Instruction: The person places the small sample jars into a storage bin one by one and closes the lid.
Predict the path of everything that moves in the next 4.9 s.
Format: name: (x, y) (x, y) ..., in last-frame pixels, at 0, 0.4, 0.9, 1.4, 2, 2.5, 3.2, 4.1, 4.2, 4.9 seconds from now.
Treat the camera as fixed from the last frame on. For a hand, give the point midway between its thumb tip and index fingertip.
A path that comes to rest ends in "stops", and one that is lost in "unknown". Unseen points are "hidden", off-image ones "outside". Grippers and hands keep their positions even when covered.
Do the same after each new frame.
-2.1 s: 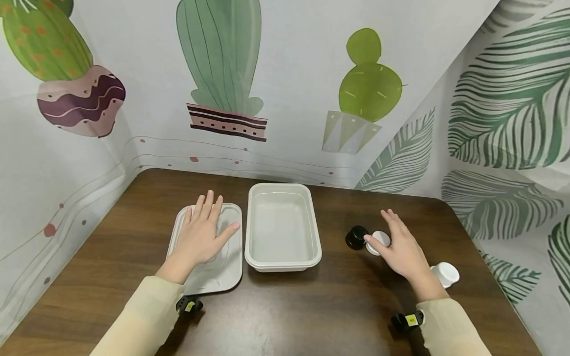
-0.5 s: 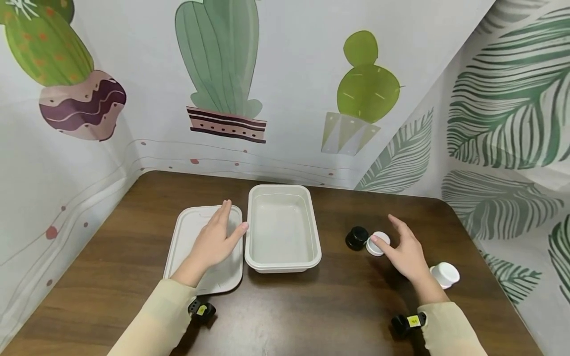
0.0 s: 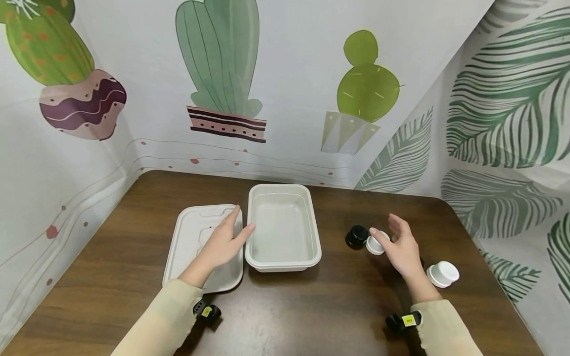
small white jar: (377, 243) (377, 243) (378, 240) (377, 241) (381, 237) (383, 231) (379, 224) (364, 219) (361, 219) (351, 217)
left hand: (245, 214) (247, 214) (250, 218) (251, 219) (250, 217) (250, 215) (252, 216) (252, 216) (253, 216) (257, 215)
right hand: (384, 223) (382, 225) (377, 232) (378, 241) (382, 236) (384, 228) (380, 222) (364, 217) (362, 216) (352, 214)

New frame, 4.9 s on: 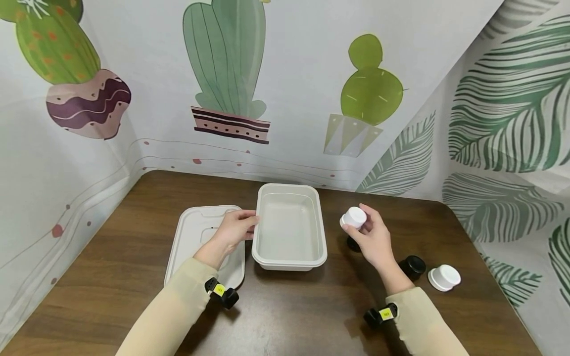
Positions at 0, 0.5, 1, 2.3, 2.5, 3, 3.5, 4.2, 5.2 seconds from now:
small white jar: (354, 219) (347, 217) (339, 217) (326, 215) (325, 213) (316, 214) (307, 213) (295, 211) (280, 211)
right hand: (355, 216) (347, 216) (340, 216) (325, 213) (323, 212) (316, 213) (306, 213) (293, 209) (277, 210)

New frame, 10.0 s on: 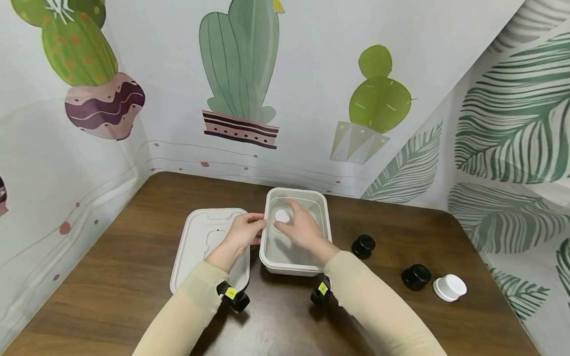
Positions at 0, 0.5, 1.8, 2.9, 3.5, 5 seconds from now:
right hand: (281, 211) (282, 212) (290, 214) (300, 218) (309, 220) (335, 225)

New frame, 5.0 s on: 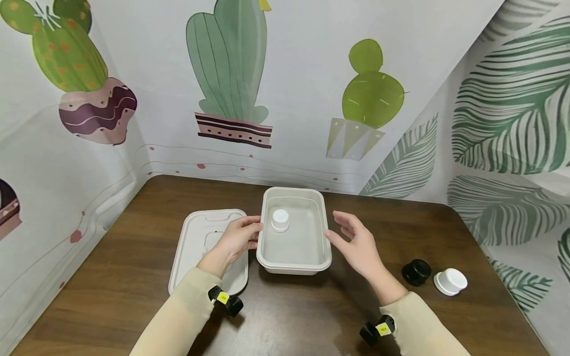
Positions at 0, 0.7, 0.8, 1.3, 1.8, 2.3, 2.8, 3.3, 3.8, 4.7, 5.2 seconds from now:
right hand: (332, 223) (345, 225) (346, 226) (354, 227) (363, 226) (369, 228) (371, 230) (369, 233) (368, 234) (366, 236) (365, 237)

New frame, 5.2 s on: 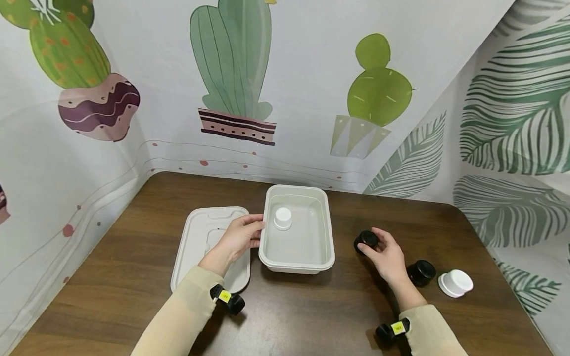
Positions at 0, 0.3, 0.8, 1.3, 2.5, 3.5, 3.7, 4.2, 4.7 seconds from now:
small black jar: (366, 242) (366, 242) (366, 241) (365, 238) (359, 232) (349, 232) (347, 232) (345, 231) (339, 229)
right hand: (369, 237) (368, 239) (369, 238) (367, 235) (361, 229) (351, 229) (349, 229) (346, 228) (341, 227)

